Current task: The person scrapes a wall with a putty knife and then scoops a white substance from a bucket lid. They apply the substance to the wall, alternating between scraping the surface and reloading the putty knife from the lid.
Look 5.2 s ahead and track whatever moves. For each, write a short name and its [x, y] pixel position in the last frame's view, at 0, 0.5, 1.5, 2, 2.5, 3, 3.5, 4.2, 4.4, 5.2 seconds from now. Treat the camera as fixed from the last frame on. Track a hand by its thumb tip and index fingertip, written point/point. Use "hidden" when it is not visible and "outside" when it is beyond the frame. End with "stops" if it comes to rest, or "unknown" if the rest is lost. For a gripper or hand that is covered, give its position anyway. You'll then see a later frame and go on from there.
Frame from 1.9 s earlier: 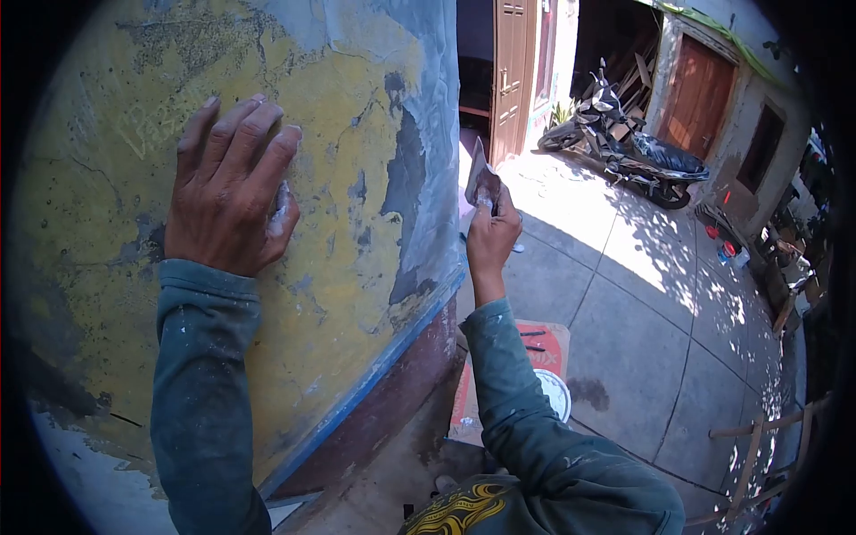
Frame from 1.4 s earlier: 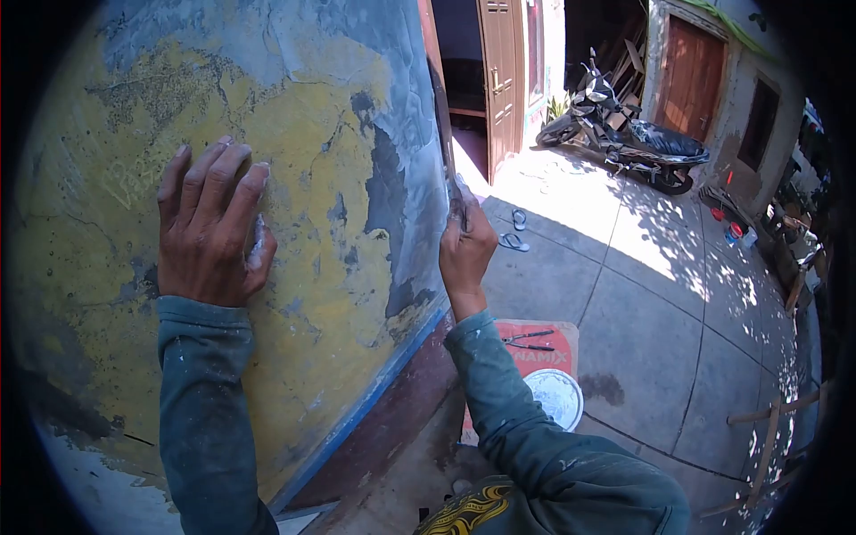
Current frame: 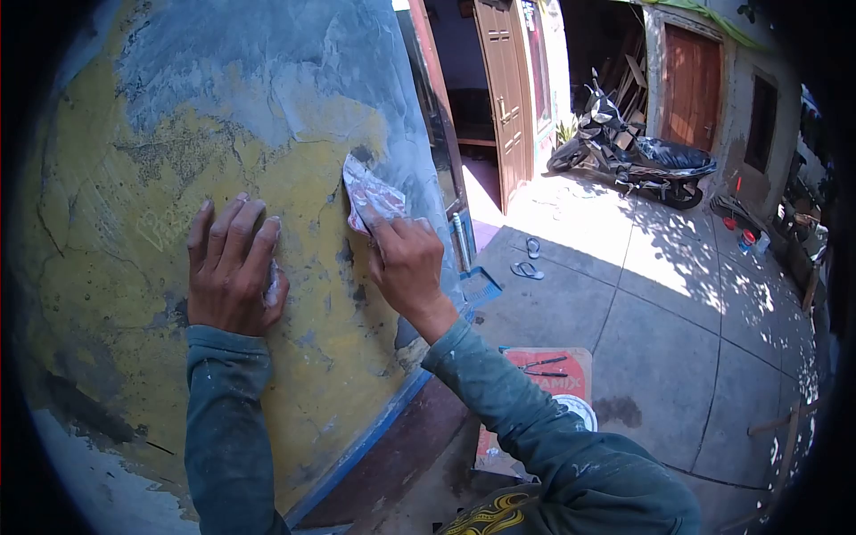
reddish putty knife: [370, 197] [373, 215] [435, 201] [468, 198] [394, 187] [405, 98] [429, 255] [465, 325] [466, 326] [438, 333]
left hand: [264, 267]/[272, 222] [261, 269]/[269, 220] [254, 262]/[272, 217] [254, 264]/[268, 218] [259, 266]/[266, 221] [267, 265]/[266, 227] [252, 264]/[267, 222] [248, 252]/[271, 212] [237, 251]/[263, 214] [269, 247]/[276, 219]
right hand: [380, 240]/[370, 207] [400, 250]/[384, 217] [458, 228]/[436, 212] [485, 219]/[474, 193] [398, 229]/[394, 205] [439, 117]/[426, 101] [452, 280]/[430, 263] [474, 330]/[472, 322] [472, 329]/[469, 322] [441, 355]/[440, 335]

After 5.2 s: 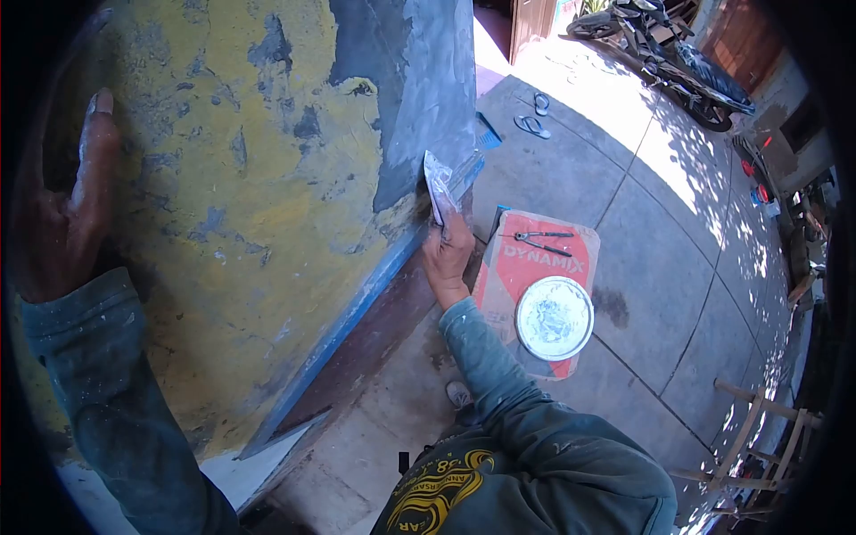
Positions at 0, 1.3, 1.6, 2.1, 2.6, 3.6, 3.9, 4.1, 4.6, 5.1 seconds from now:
reddish putty knife: [439, 190] [380, 235] [462, 113] [412, 199] [458, 211] [513, 115] [381, 158] [521, 71] [489, 65] [510, 40]
right hand: [440, 223]/[441, 194] [398, 254]/[391, 221] [474, 142]/[472, 108] [420, 233]/[406, 205] [462, 235]/[461, 209] [501, 129]/[508, 98] [416, 194]/[410, 139] [516, 89]/[522, 63] [481, 84]/[494, 61] [512, 61]/[515, 40]

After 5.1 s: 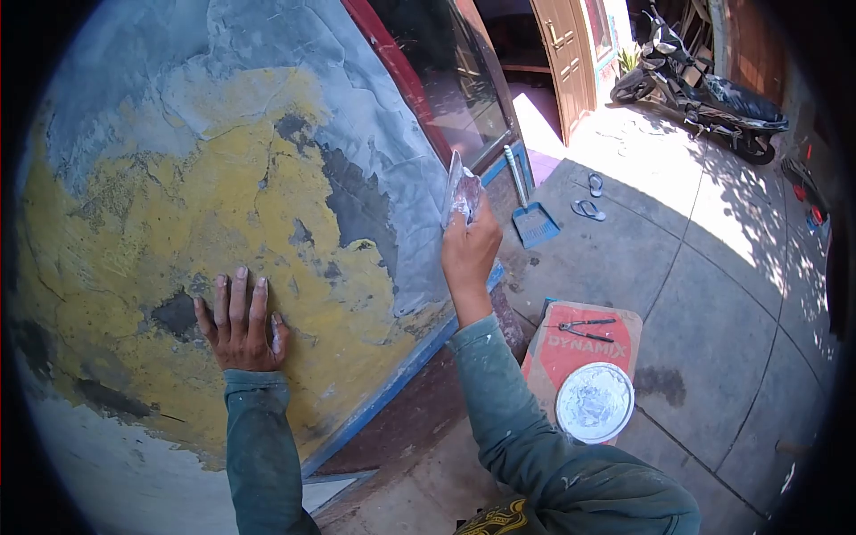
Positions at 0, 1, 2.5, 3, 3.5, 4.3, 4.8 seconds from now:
reddish putty knife: [460, 189] [413, 110] [266, 197] [176, 245] [217, 143] [249, 111] [220, 145]
left hand: [265, 315]/[261, 279] [264, 317]/[258, 281] [273, 320]/[261, 292] stops
right hand: [461, 208]/[467, 185] [414, 137]/[422, 104] [318, 223]/[273, 201] [212, 254]/[179, 249] [254, 144]/[207, 152] [266, 139]/[250, 114] [257, 167]/[214, 146]

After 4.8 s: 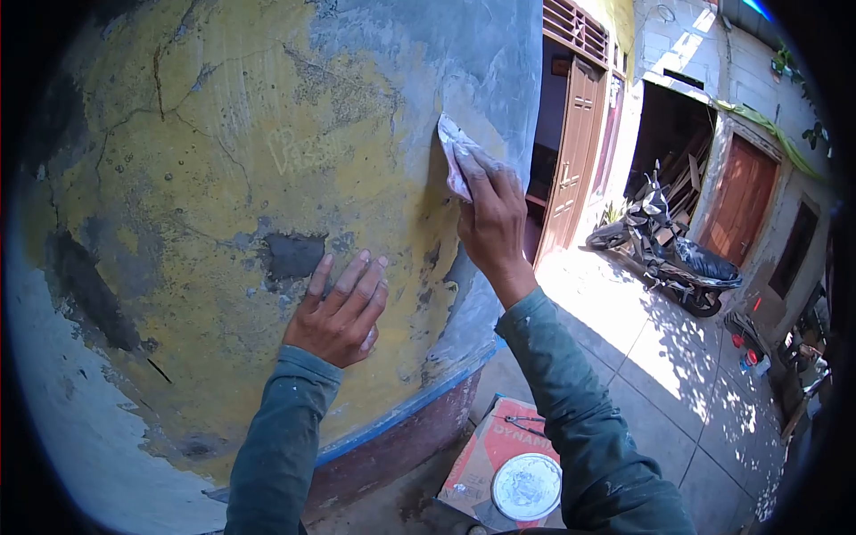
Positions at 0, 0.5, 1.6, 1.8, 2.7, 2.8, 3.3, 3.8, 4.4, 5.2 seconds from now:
reddish putty knife: [457, 155] [514, 207] [595, 507] [587, 512] [558, 479] [555, 477] [552, 468] [543, 477] [553, 475] [535, 333]
left hand: [368, 319]/[378, 289] [366, 317]/[381, 289] [378, 320]/[386, 285] [417, 430]/[411, 412] [515, 516]/[509, 519] [516, 517]/[510, 520] [520, 513]/[512, 515] [501, 507]/[494, 509] [465, 522]/[454, 516] [339, 225]/[368, 170]
right hand: [468, 190]/[462, 154] [530, 227]/[517, 204] [599, 504]/[595, 506] [590, 511]/[587, 513] [560, 476]/[562, 477] [557, 475]/[559, 475] [553, 465]/[554, 465] [547, 474]/[543, 474] [559, 470]/[553, 468] [547, 338]/[535, 330]

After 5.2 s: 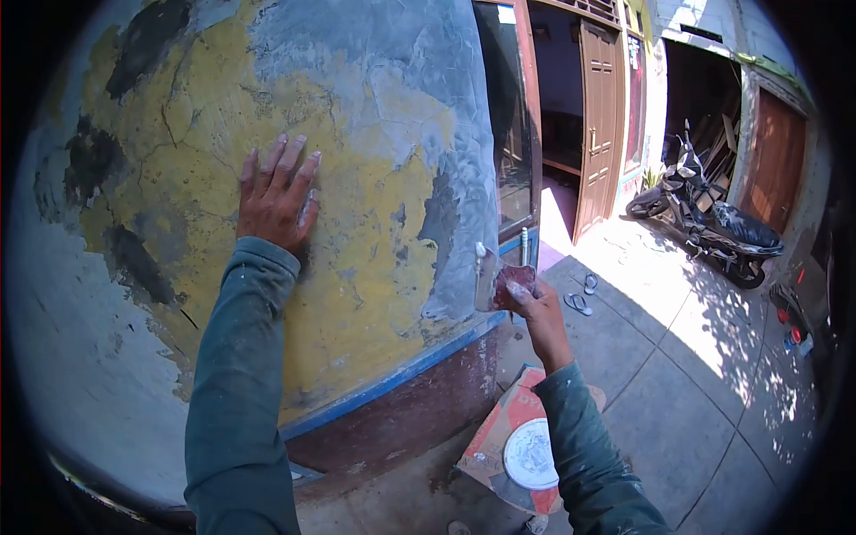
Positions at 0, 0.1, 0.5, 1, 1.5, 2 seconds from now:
reddish putty knife: [500, 282] [488, 248] [443, 239] [466, 179] [447, 248] [427, 332]
right hand: [512, 286]/[502, 280] [496, 258]/[490, 246] [434, 262]/[438, 233] [487, 208]/[472, 181] [458, 273]/[445, 251] [435, 353]/[427, 333]

